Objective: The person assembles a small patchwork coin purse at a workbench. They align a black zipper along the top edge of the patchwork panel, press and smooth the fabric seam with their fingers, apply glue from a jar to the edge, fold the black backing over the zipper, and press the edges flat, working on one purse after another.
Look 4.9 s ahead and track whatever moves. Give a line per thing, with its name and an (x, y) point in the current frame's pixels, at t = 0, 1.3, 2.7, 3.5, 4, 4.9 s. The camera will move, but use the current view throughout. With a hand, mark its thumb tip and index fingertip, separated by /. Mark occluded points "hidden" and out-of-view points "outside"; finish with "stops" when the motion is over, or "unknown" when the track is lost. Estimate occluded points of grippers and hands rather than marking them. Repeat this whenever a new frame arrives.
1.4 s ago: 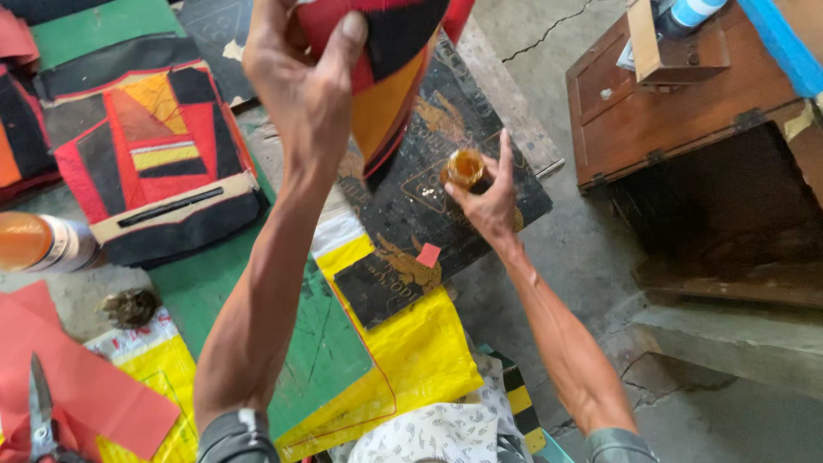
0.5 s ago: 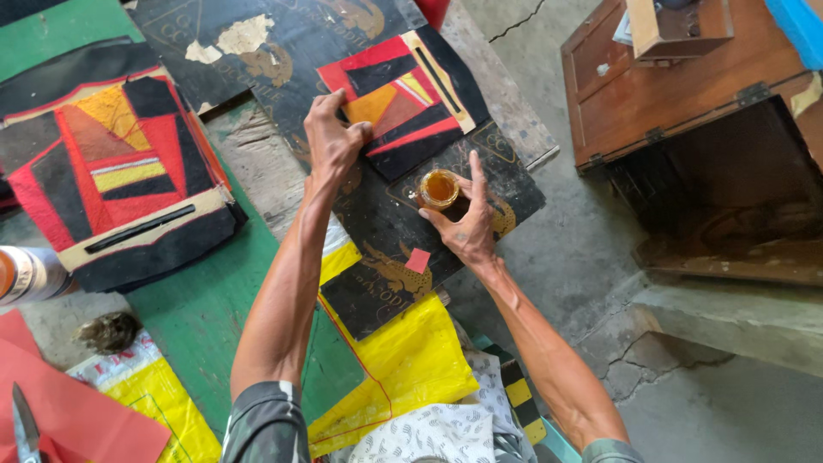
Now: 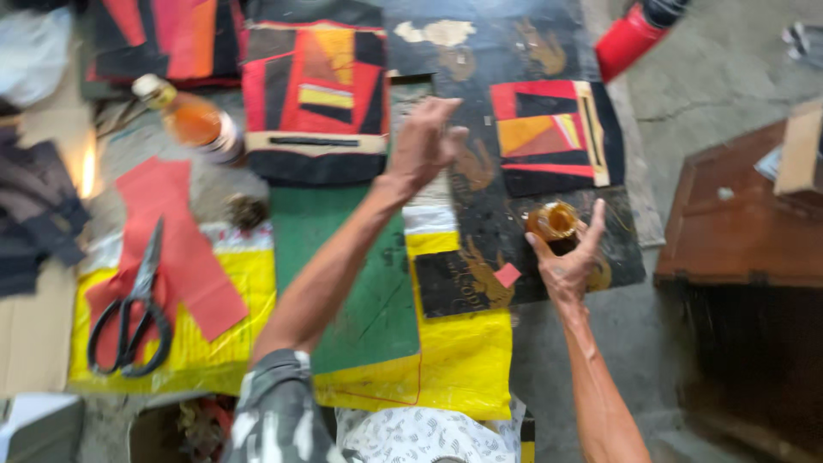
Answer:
patchwork panel with yellow and brown triangles: (316, 96) (351, 138) (468, 259) (466, 268) (482, 278) (477, 276)
small glass jar of amber glue: (553, 224) (543, 222) (573, 234) stops
left hand: (457, 130)/(455, 97) (367, 213)/(370, 191) (420, 280)/(407, 249) (423, 284)/(416, 247) (431, 283)/(429, 245) (434, 294)/(437, 255)
right hand: (527, 235)/(601, 200) (501, 268)/(525, 230) (555, 247)/(634, 212) (609, 251)/(582, 236) (609, 268)/(595, 237) (518, 363)/(533, 310)

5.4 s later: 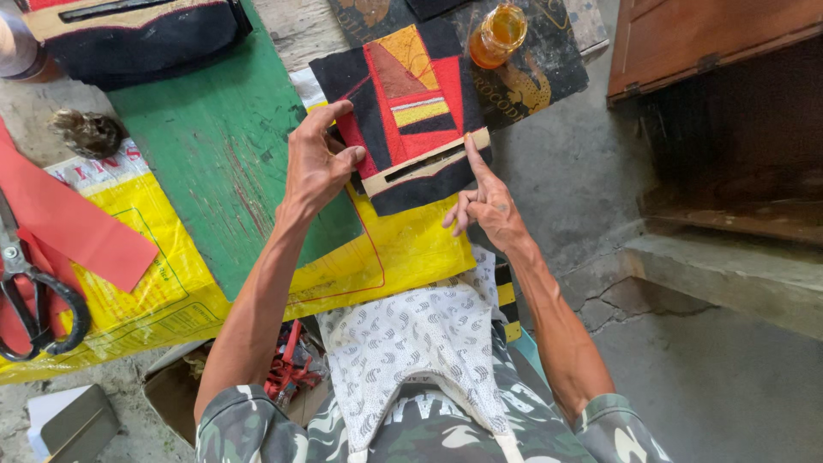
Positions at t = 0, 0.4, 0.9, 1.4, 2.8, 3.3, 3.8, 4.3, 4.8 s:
right hand: (469, 211)/(468, 140) (461, 216)/(459, 140) (460, 205)/(465, 135) (460, 208)/(456, 139) (445, 181)/(430, 159) (420, 157)/(403, 121) (420, 160)/(393, 136) (453, 150)/(450, 129) (551, 179)/(590, 128)

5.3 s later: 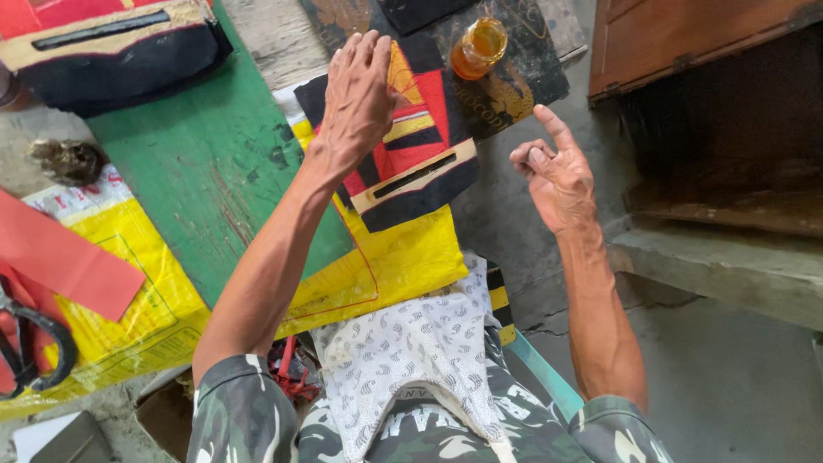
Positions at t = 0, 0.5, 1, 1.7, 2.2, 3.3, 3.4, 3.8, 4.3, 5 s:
patchwork panel with yellow and brown triangles: (396, 131) (395, 134) (378, 143) (372, 185) (375, 190) (401, 193) (400, 193) (418, 190) stops
left hand: (393, 94)/(386, 36) (387, 91)/(377, 49) (353, 126)/(339, 73) (336, 237)/(332, 222) (346, 235)/(334, 210) (366, 232)/(362, 213) (365, 231)/(359, 212) (379, 230)/(373, 208) stops
right hand: (534, 155)/(541, 112) (540, 154)/(568, 101) (554, 151)/(596, 91) (547, 132)/(596, 78) (562, 108)/(596, 59) (523, 63)/(492, 52) (529, 57)/(500, 44) (536, 65)/(512, 45) (515, 72)/(487, 53) (528, 78)/(500, 42)

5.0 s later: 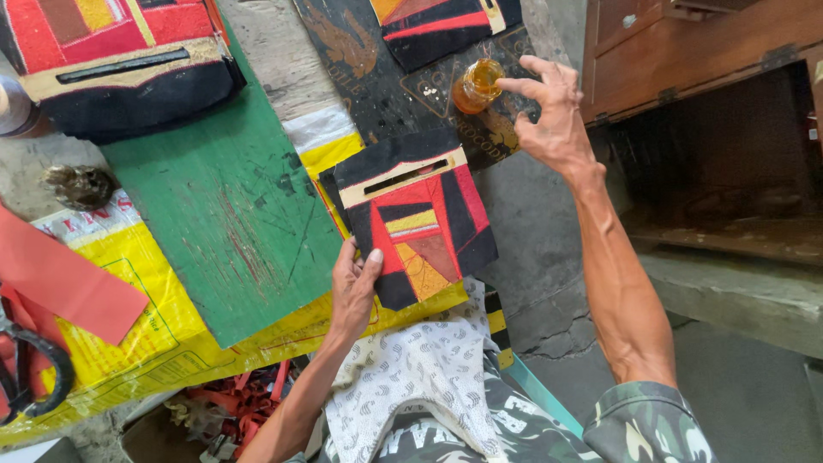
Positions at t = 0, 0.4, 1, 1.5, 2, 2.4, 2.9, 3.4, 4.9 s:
patchwork panel with yellow and brown triangles: (415, 217) (425, 232) stops
left hand: (379, 252)/(377, 233) (391, 266)/(389, 249) (392, 265)/(392, 257) stops
right hand: (526, 115)/(499, 82) (497, 190)/(496, 152) (450, 238)/(463, 170) (442, 244)/(446, 174) (435, 246)/(436, 177) (452, 232)/(460, 167) (439, 238)/(430, 175) (421, 243)/(402, 184) (483, 216)/(466, 167)

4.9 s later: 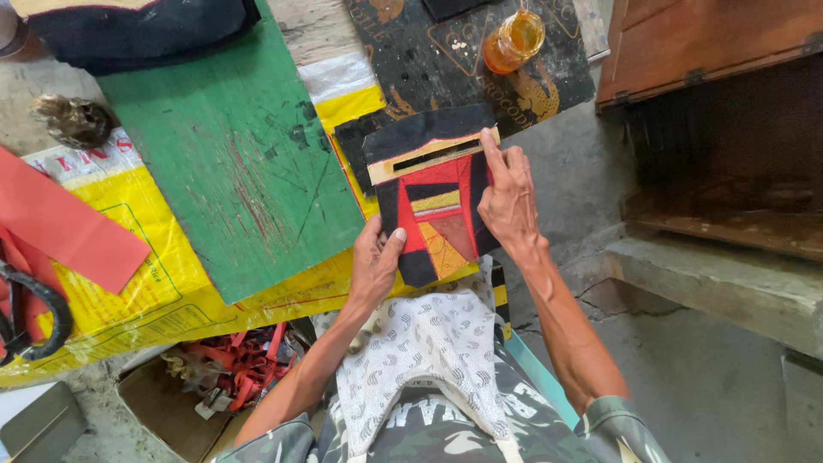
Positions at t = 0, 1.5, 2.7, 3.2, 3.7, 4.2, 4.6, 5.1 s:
patchwork panel with yellow and brown triangles: (435, 194) (439, 197) outside outside outside outside stops
patchwork panel with long brown and yellow stripes: (139, 18) (139, 18) (139, 18) (139, 18) (139, 18) (139, 18) outside outside
left hand: (402, 231)/(403, 220) (406, 231)/(405, 214) outside outside outside outside (214, 23)/outside (200, 28)/outside
right hand: (501, 185)/(489, 131) (511, 176)/(487, 139) (577, 71)/(618, 13) (550, 40)/outside (542, 42)/outside (548, 29)/outside (590, 73)/(631, 13) (473, 113)/(486, 39)

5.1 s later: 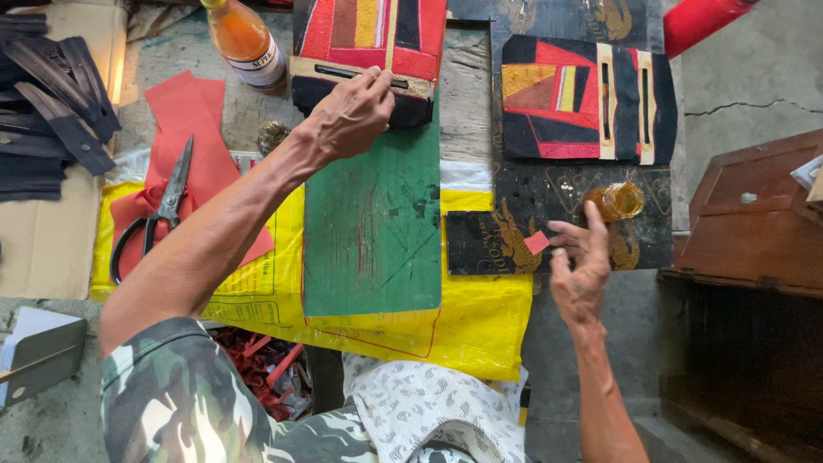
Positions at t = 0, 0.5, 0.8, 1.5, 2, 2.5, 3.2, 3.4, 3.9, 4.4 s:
patchwork panel with long brown and yellow stripes: (366, 45) (402, 70) (410, 107) (490, 233) (500, 222) (502, 222) (502, 223) (501, 224) (506, 230) (505, 230)
left hand: (380, 119)/(383, 91) (438, 161)/(426, 120) (357, 172)/(334, 141) (467, 244)/(466, 205) (477, 230)/(478, 203) (480, 231)/(481, 200) (469, 235)/(477, 184) (471, 238)/(480, 190) stops
right hand: (561, 250)/(592, 202) (506, 168)/(529, 138) (468, 158)/(532, 104) (579, 299)/(643, 274) (640, 237)/(621, 215) (651, 234)/(631, 210) (679, 275)/(659, 260) (583, 311)/(586, 279) (527, 332)/(553, 273) (519, 334)/(541, 271)

